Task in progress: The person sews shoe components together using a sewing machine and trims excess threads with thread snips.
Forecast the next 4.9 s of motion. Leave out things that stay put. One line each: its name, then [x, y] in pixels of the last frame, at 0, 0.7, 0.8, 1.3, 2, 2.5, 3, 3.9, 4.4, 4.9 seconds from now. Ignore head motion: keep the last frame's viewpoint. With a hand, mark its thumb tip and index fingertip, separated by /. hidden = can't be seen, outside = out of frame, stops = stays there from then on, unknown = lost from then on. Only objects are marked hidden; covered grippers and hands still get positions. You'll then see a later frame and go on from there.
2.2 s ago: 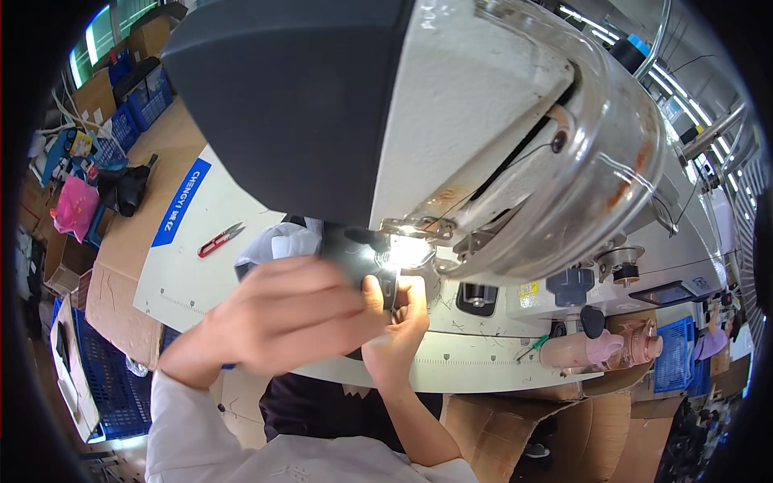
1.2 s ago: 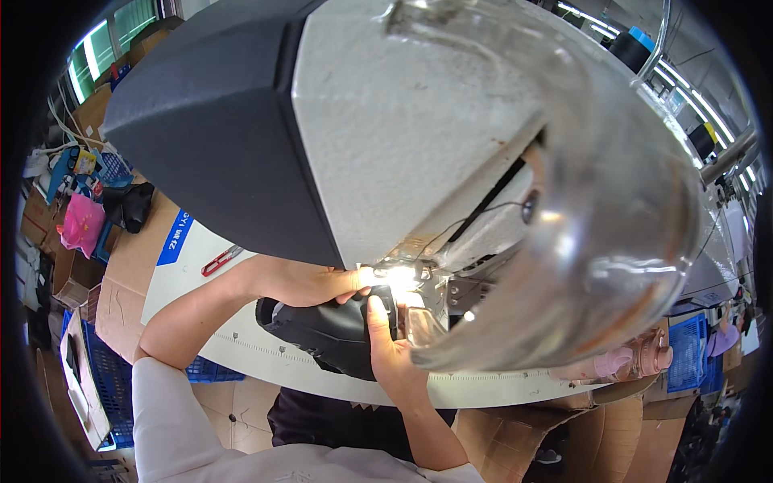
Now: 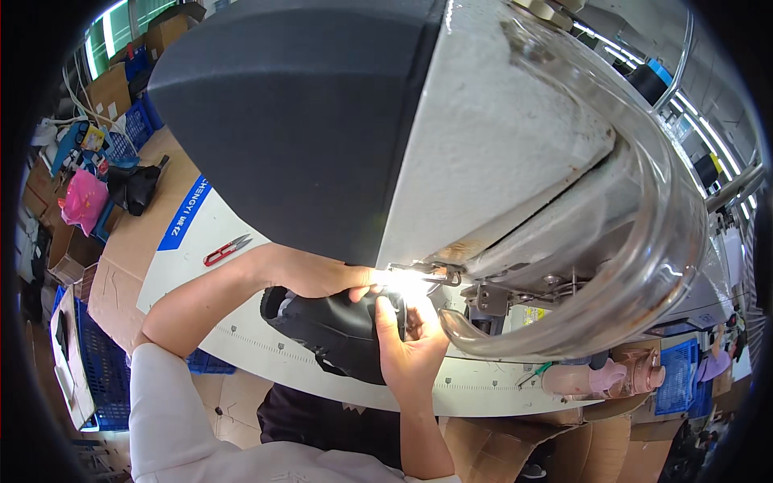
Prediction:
black leather shoe upper: [336, 332] [333, 316] [340, 316] [349, 338] [355, 329] [352, 320] [345, 317] [375, 328] [365, 311] [372, 309]
left hand: [381, 278]/[351, 298] [369, 265]/[354, 272] [356, 266]/[354, 266] [376, 295]/[341, 288] [381, 276]/[361, 274] [371, 269]/[364, 263] [367, 265]/[367, 263] [349, 323]/[356, 291] [342, 285]/[349, 247] [381, 355]/[393, 309]
right hand: [383, 306]/[390, 295] [383, 301]/[389, 299] [387, 323]/[399, 322] [377, 350]/[408, 349] [385, 344]/[411, 317] [382, 324]/[409, 298] [384, 320]/[410, 295] [416, 318]/[426, 303] [400, 309]/[417, 291] [450, 292]/[444, 288]

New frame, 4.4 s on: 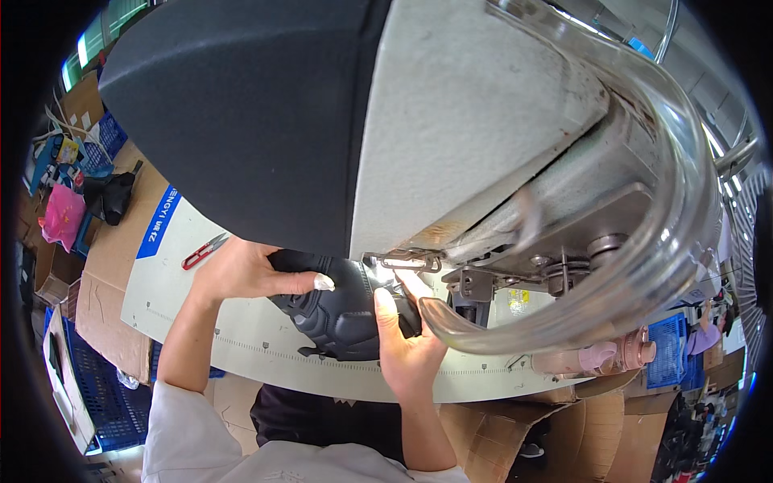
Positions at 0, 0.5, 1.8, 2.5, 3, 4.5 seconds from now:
black leather shoe upper: [344, 304] [352, 301] [336, 297] [358, 311] [340, 291] [336, 285]
left hand: [319, 279]/[323, 240] [365, 347]/[373, 300] [327, 292]/[354, 270] [346, 334]/[368, 298] [356, 339]/[374, 299] [331, 270]/[348, 261]
right hand: [380, 300]/[396, 279] [431, 278]/[424, 274] [414, 270]/[429, 265] unknown

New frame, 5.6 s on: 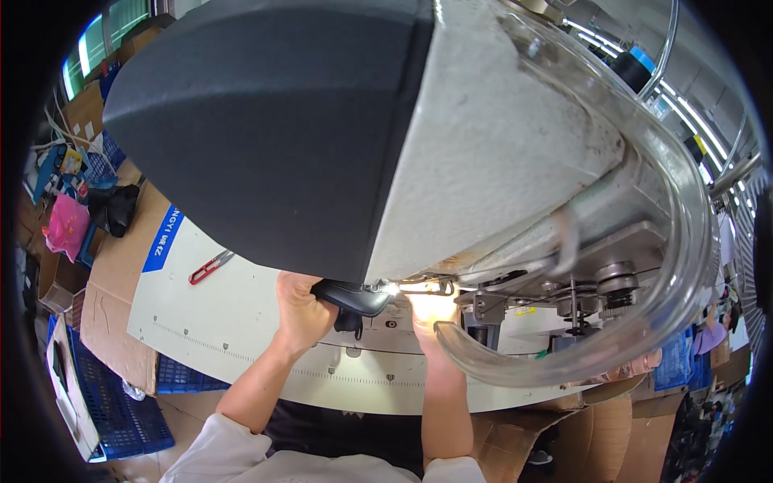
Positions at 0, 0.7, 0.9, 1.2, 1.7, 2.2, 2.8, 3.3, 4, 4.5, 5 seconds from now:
black leather shoe upper: [353, 299] [347, 296] [346, 289] [345, 290] [365, 323] [351, 307] [348, 296] [352, 294] [321, 285] [215, 274] [312, 406]
left hand: [334, 290]/[348, 276] [324, 273]/[337, 263] [325, 272]/[338, 264] [328, 278]/[341, 265] [356, 312]/[363, 304] [343, 289]/[358, 283] [335, 283]/[359, 273] [338, 275]/[351, 264] [306, 269]/[316, 249] [162, 232]/[166, 198] [291, 340]/[302, 308]
right hand: [410, 290]/[417, 287] [412, 291]/[416, 287] [414, 295]/[416, 291] [418, 289]/[419, 283] [404, 294]/[416, 285] [403, 292]/[408, 283] [405, 286]/[411, 281] [411, 283]/[419, 276] [383, 267]/[391, 261] [269, 336]/[264, 311] [324, 367]/[329, 362]

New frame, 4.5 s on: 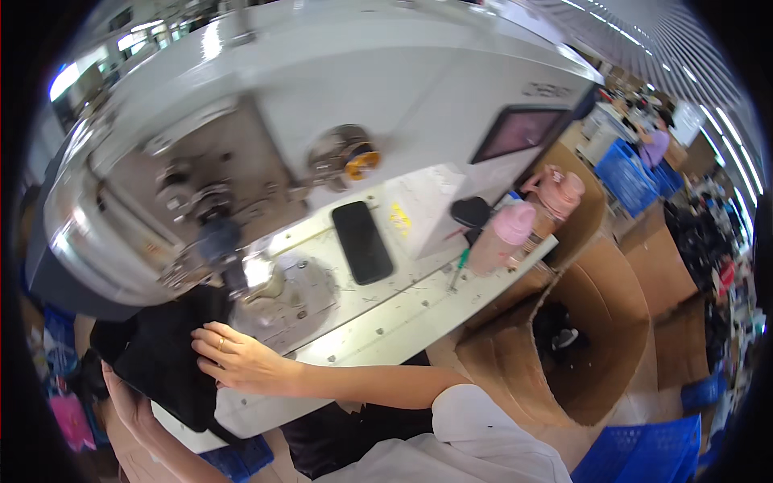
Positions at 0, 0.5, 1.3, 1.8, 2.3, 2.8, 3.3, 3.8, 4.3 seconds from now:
black leather shoe upper: [163, 356] [262, 410] [277, 361] [280, 363] [274, 357] [275, 354] [279, 380] [303, 379] [304, 376]
red thread snips: [164, 358] [164, 358] [164, 358] [164, 358] [164, 358] [164, 358] [166, 356] [219, 401] [222, 430]
left hand: [118, 352]/[107, 327] [216, 366]/[218, 340] [239, 296]/[237, 295] [242, 295]/[240, 296] [233, 280]/[236, 278] [231, 272]/[234, 266] [169, 358]/[162, 347] [218, 404]/[209, 384] [225, 443]/[214, 422]
right hand: [221, 377]/[202, 360] [248, 374]/[254, 369] [284, 321]/[290, 316] [289, 322]/[289, 317] [284, 308]/[285, 308] [283, 302]/[284, 303] [271, 379]/[287, 355] [298, 415]/[294, 393] [304, 428]/[300, 422]

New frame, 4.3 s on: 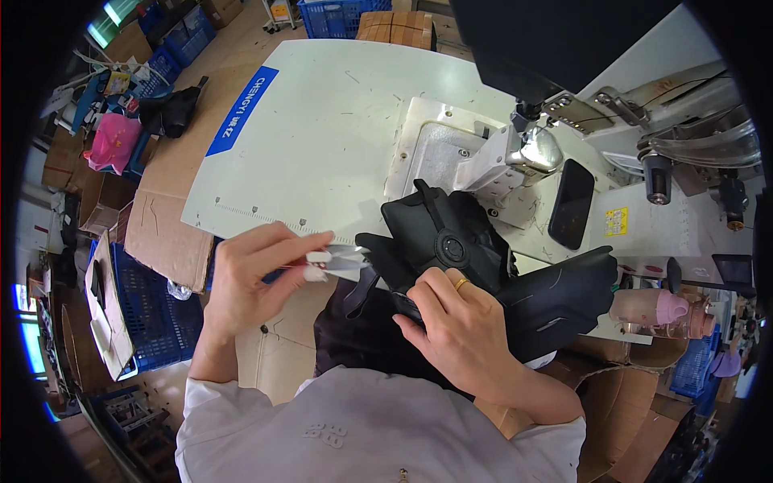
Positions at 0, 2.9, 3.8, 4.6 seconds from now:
red thread snips: [332, 258] [307, 143] [306, 116] [306, 116]
black leather shoe upper: [169, 112] [169, 112] [169, 112] [133, 237]
left hand: [309, 271]/[325, 242] [323, 163]/[302, 127] [174, 139]/[176, 140] [62, 212]/[61, 189]

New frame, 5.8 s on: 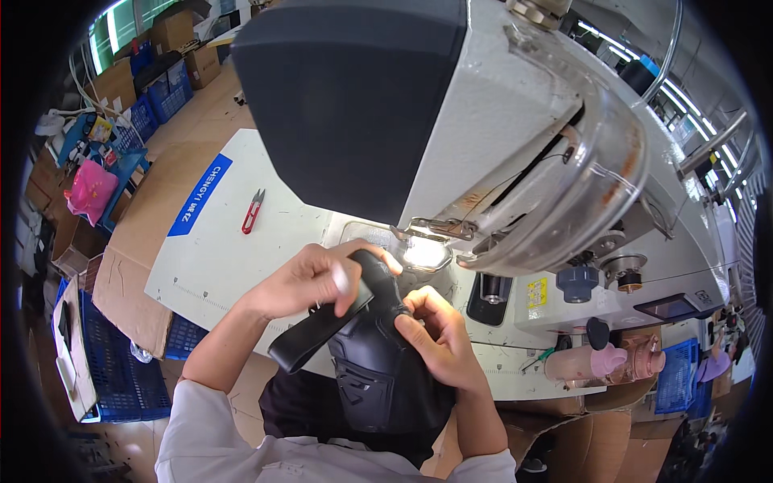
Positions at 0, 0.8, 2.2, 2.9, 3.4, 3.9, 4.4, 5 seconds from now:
black leather shoe upper: [374, 356] [360, 324] [375, 318] [395, 331] [373, 318] [358, 304] [359, 300] [351, 297]
left hand: [346, 281]/[353, 306] [381, 238]/[376, 228] [374, 210]/[378, 205] [369, 229]/[373, 230] [358, 210]/[360, 201] [279, 319]/[290, 291] [364, 324]/[343, 265] [336, 280]/[335, 232]
right hand: [399, 320]/[404, 318] [404, 290]/[404, 286] [415, 283]/[419, 282] [438, 300]/[444, 294] [418, 279]/[426, 289] [413, 273]/[411, 287] [407, 284]/[406, 292] [385, 296]/[409, 282]

